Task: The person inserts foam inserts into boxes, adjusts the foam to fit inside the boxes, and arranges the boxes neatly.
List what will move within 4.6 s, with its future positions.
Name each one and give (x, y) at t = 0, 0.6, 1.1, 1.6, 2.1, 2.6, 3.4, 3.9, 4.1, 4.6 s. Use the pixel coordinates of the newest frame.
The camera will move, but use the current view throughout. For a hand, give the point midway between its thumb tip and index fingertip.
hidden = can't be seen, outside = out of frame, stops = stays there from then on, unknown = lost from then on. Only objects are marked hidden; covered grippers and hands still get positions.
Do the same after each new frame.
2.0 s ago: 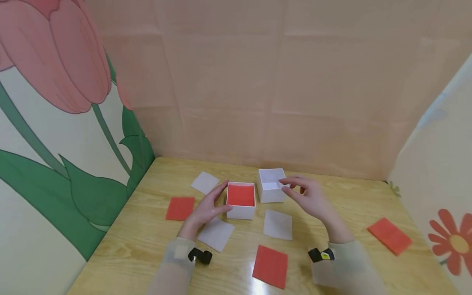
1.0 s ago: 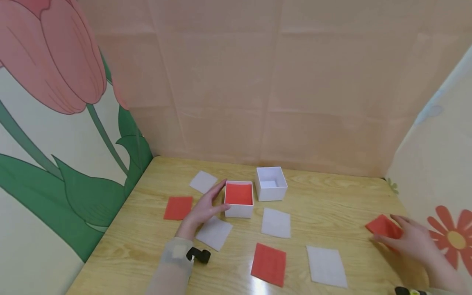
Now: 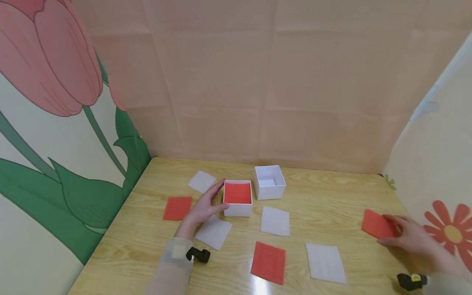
red foam square: (380, 225) (379, 226) (375, 220) (352, 206) (321, 200) (299, 194) (244, 189) (240, 189) (240, 189) hidden
right hand: (391, 227) (390, 227) (388, 220) (359, 208) (331, 203) (309, 195) (255, 189) (250, 189) (250, 189) unknown

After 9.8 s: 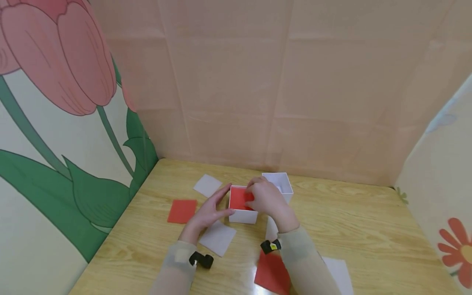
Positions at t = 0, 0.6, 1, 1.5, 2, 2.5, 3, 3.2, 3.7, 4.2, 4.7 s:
right hand: (254, 200) (246, 200) (247, 199) (251, 199) (262, 204) (273, 223) (274, 255) (273, 263) (273, 273) (277, 272) (280, 269)

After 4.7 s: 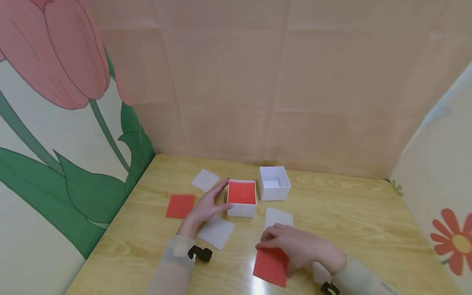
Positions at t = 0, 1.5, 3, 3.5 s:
red foam square: (271, 265) (271, 262) (263, 215) hidden
right hand: (277, 263) (279, 262) (272, 215) unknown

